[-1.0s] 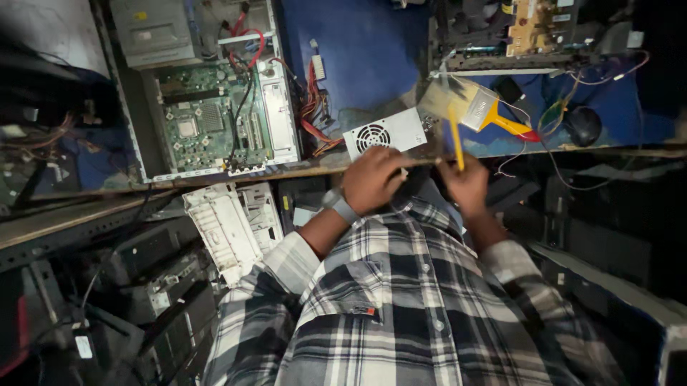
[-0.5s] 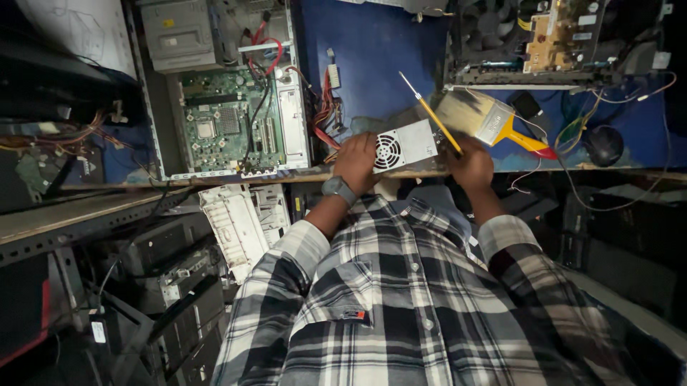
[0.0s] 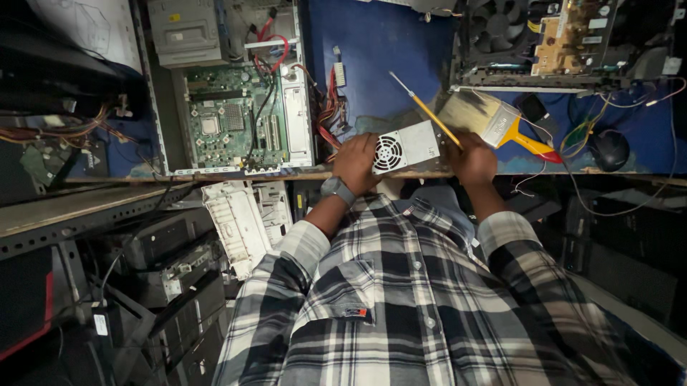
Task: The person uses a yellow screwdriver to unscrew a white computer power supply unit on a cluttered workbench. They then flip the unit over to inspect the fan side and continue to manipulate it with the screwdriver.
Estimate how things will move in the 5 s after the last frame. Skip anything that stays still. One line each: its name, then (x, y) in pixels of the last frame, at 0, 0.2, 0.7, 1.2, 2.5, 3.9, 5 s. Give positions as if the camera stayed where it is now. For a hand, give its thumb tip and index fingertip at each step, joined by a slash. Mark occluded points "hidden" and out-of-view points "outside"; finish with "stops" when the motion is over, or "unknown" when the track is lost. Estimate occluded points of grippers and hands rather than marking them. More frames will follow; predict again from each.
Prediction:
yellow screwdriver: (432, 116) (429, 118) (454, 131) (460, 137) (422, 203) (465, 230) (470, 225)
left hand: (383, 175)/(377, 135) (388, 177)/(378, 133) (380, 172)/(378, 156) (412, 190)/(417, 184) (350, 147)/(357, 144) (420, 176)/(423, 170) (402, 172)/(389, 136)
right hand: (448, 143)/(453, 132) (448, 142)/(453, 133) (464, 154)/(471, 151) (420, 192)/(420, 193) (448, 238)/(434, 225) (487, 275)/(491, 259) (489, 271)/(502, 270)

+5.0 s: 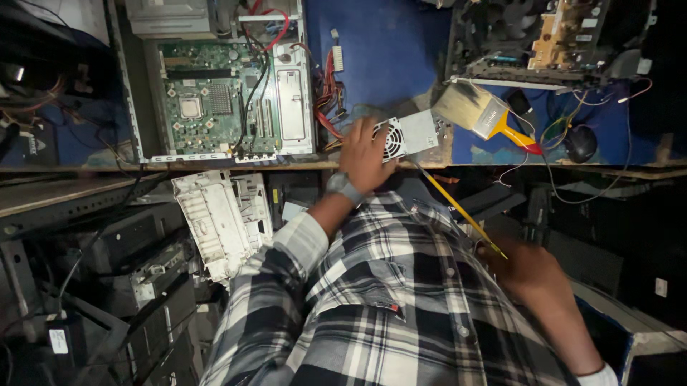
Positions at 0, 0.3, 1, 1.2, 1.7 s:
yellow screwdriver: (463, 212) (460, 213) (460, 218) (462, 222) (481, 208)
left hand: (394, 161)/(384, 125) (391, 163)/(379, 120) (387, 164)/(382, 121) (385, 161)/(381, 119) (381, 170)/(379, 138)
right hand: (484, 255)/(492, 254) (482, 253)/(491, 254) (481, 262)/(486, 248) (481, 265)/(485, 252) (480, 262)/(479, 263)

